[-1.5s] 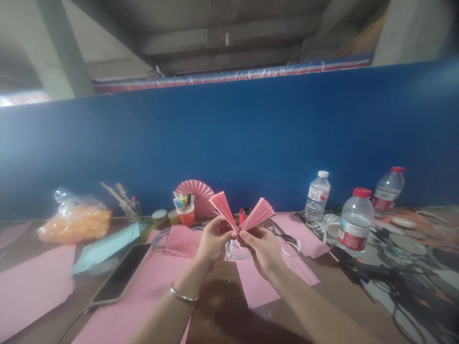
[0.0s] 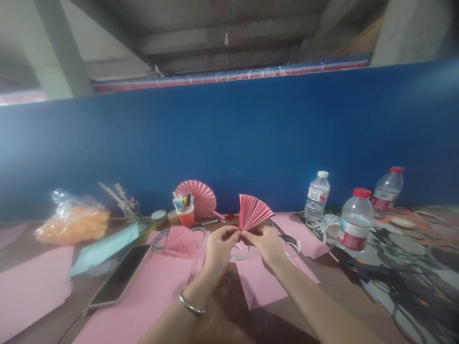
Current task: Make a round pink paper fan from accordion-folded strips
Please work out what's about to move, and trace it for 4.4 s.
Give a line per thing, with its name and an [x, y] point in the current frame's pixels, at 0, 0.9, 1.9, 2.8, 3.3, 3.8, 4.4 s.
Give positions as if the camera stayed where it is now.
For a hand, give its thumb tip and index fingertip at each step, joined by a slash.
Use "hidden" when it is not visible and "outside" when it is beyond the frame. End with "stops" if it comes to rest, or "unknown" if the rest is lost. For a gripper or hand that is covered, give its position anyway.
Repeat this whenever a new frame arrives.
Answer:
pink pleated paper fan segment: [252, 213] [253, 213] [265, 223] [241, 230] [244, 234] [244, 234] [242, 237]
left hand: [239, 233]/[240, 230] [240, 235]/[243, 232] [242, 239]/[245, 240] [242, 230]/[243, 226] [245, 232]/[245, 228] [244, 232]/[246, 229] [245, 232]/[239, 220]
right hand: [242, 232]/[241, 232] [243, 232]/[242, 230] [254, 237]/[253, 224] [247, 229]/[244, 225] [249, 226]/[249, 224] [249, 228]/[249, 225] [250, 231]/[250, 232]

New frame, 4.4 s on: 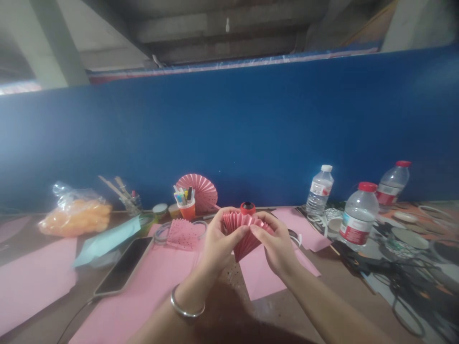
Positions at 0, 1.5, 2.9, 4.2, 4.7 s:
pink pleated paper fan segment: [244, 230] [243, 236] [247, 236] [229, 216] [221, 224]
right hand: [252, 225]/[252, 225] [251, 224]/[250, 225] [256, 221]/[253, 217] [234, 237]/[233, 250] [228, 250]/[232, 268]

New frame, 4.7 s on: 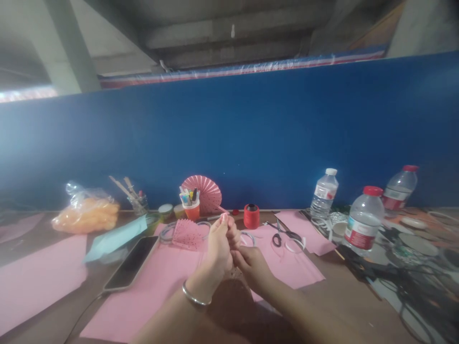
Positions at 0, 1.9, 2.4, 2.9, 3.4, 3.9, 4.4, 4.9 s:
pink pleated paper fan segment: [227, 224] [238, 236] [240, 234] [267, 222] [269, 219] [271, 219] [269, 217] [264, 218]
pink pleated paper fan segment: [188, 234] [188, 234] [194, 231] [239, 222] [242, 219] [235, 213] [227, 206] [236, 211]
left hand: [230, 213]/[231, 228] [175, 225]/[175, 222] [191, 232]/[192, 233] [225, 225]/[226, 224] [209, 222]/[209, 216] [229, 222]/[226, 221] [230, 220]/[226, 218] [244, 228]/[240, 220]
right hand: [233, 250]/[236, 268] [237, 245]/[236, 259] [238, 244]/[234, 252] [249, 232]/[254, 228] [252, 229]/[255, 224] [270, 222]/[259, 225] [256, 226]/[256, 226] [252, 226]/[252, 226]

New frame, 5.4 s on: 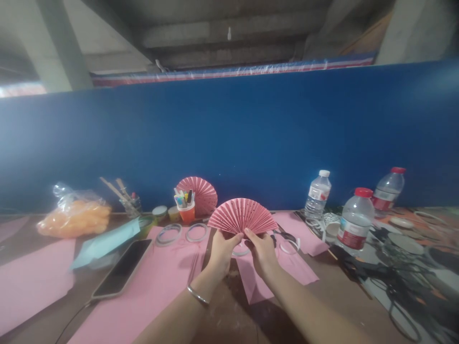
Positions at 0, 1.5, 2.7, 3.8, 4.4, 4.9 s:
pink pleated paper fan segment: [259, 220] [261, 219] [250, 225] [282, 273] stops
pink pleated paper fan segment: [230, 215] [229, 216] [223, 211] [226, 218] [225, 214] [230, 225]
white double-sided tape roll: [240, 247] [240, 247] [240, 247] [245, 242] [261, 219] [259, 243]
left hand: [243, 233]/[238, 225] [243, 234]/[240, 228] [232, 229]/[228, 227] [231, 232]/[229, 231] [226, 226]/[226, 228] [228, 232]/[223, 223]
right hand: [247, 229]/[246, 227] [256, 223]/[255, 223] [259, 223]/[257, 219] [262, 243]/[254, 244] [276, 218]/[266, 212] [265, 233]/[252, 231]

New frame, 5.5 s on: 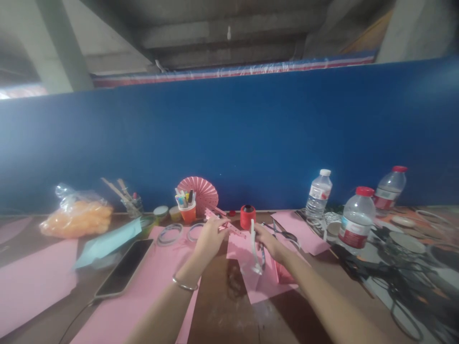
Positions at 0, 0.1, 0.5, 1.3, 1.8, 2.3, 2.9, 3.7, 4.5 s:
pink pleated paper fan segment: [225, 224] [225, 224] [232, 226] [236, 232] [237, 236] stops
white double-sided tape roll: [257, 246] [258, 247] [254, 255] [260, 261] [259, 266] stops
left hand: [228, 228]/[231, 220] [228, 229]/[231, 221] [229, 228]/[234, 220] [233, 233]/[236, 229] [239, 238]/[241, 237] [241, 240]/[242, 239] stops
right hand: [255, 235]/[248, 235] [251, 232]/[248, 237] [251, 227]/[242, 222] [245, 232]/[247, 233] [241, 238]/[250, 232] [243, 239]/[250, 233] stops

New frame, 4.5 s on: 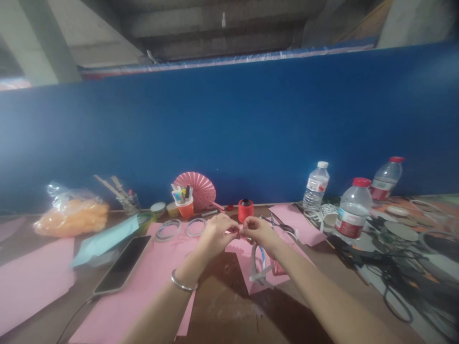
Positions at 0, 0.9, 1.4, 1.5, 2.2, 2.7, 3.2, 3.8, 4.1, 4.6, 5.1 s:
pink pleated paper fan segment: [235, 230] [234, 228] [232, 228] [232, 228] [233, 229] [227, 224] [225, 223] stops
white double-sided tape roll: [258, 259] [244, 258] [238, 258] [241, 259] [238, 259] [237, 267] [241, 271] [236, 270] stops
left hand: [239, 234]/[240, 233] [240, 226]/[239, 223] [233, 225]/[236, 222] [233, 226]/[237, 222] [231, 223]/[233, 219] [221, 213]/[224, 211] [217, 211]/[219, 208] stops
right hand: [239, 230]/[246, 230] [240, 226]/[242, 232] [237, 234]/[239, 229] [237, 235]/[239, 230] [239, 241]/[238, 233] [235, 236]/[234, 242] [231, 233]/[233, 245] [230, 239]/[237, 251] [231, 241]/[238, 251] [230, 240]/[237, 251] [229, 242]/[230, 253]

